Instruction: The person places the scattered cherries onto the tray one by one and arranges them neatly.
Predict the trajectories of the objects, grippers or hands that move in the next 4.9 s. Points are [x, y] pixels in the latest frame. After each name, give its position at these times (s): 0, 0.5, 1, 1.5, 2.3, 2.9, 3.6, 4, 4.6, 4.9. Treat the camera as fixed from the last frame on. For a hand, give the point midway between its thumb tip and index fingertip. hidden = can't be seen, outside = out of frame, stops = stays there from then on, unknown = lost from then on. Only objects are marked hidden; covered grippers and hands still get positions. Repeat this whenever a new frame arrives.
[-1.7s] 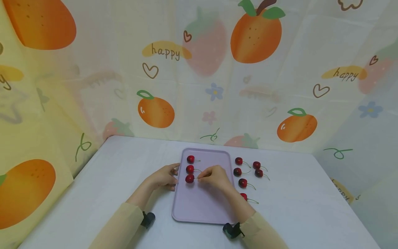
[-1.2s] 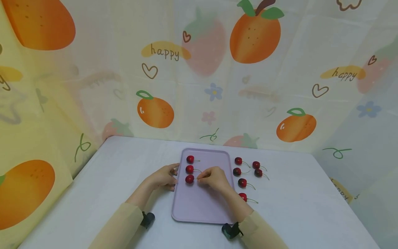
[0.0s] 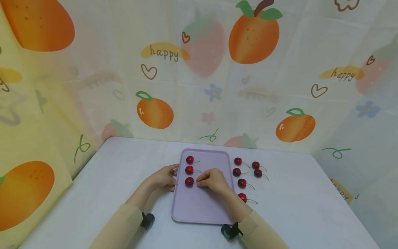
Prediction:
right hand: [194, 181] [195, 180] [198, 173] [216, 166] [248, 163] [260, 169] [262, 174] stops

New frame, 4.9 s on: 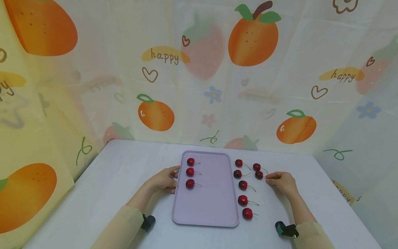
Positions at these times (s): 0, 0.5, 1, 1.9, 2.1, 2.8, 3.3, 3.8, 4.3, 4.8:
red cherry: [259, 175] [259, 175] [258, 176] [254, 172] [252, 171] [244, 168] [234, 167] [222, 171] [212, 177] [202, 181]
right hand: [262, 179] [262, 179] [262, 179] [258, 176] [256, 175] [248, 171] [239, 171] [226, 174] [217, 179] [206, 182]

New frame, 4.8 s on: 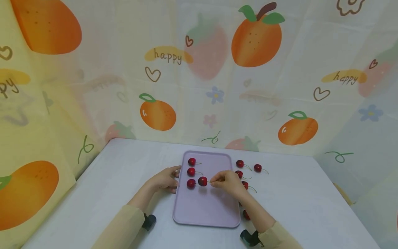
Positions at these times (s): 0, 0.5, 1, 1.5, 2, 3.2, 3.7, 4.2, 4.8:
red cherry: [203, 181] [195, 187] [191, 194] stops
right hand: [207, 182] [201, 187] [196, 194] [196, 195] [196, 196] [216, 177] [237, 166] [254, 163] [262, 166]

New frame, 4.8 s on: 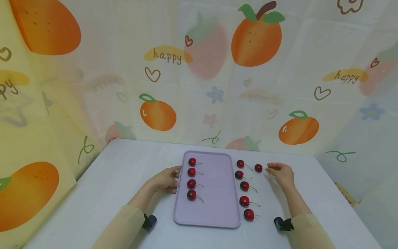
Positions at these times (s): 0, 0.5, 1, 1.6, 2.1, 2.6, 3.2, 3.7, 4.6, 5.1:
red cherry: [258, 168] [258, 168] [258, 168] [259, 168] [259, 168] [258, 167] [251, 164] [245, 163] [222, 171] [209, 181]
right hand: [263, 166] [265, 171] [264, 172] [263, 173] [263, 174] [262, 174] [255, 170] [248, 169] [228, 175] [215, 183]

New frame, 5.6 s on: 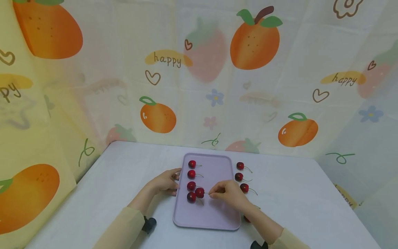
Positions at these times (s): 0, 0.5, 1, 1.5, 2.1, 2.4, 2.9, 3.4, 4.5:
red cherry: [200, 192] [193, 202] [190, 208] [190, 211] stops
right hand: [206, 194] [200, 202] [198, 208] [197, 212] [198, 213] [198, 213] [199, 211] [210, 197] [249, 165]

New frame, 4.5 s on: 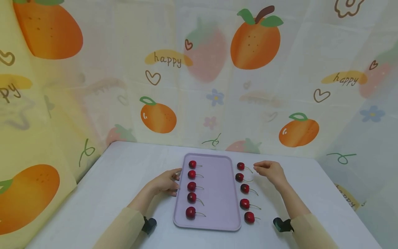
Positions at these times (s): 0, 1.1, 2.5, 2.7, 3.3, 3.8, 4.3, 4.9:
red cherry: [241, 166] [241, 166] [241, 167] [241, 167] [241, 161] [229, 158] [217, 159] [212, 164]
right hand: [250, 166] [248, 170] [248, 173] [248, 173] [248, 167] [237, 162] [225, 162] [221, 167]

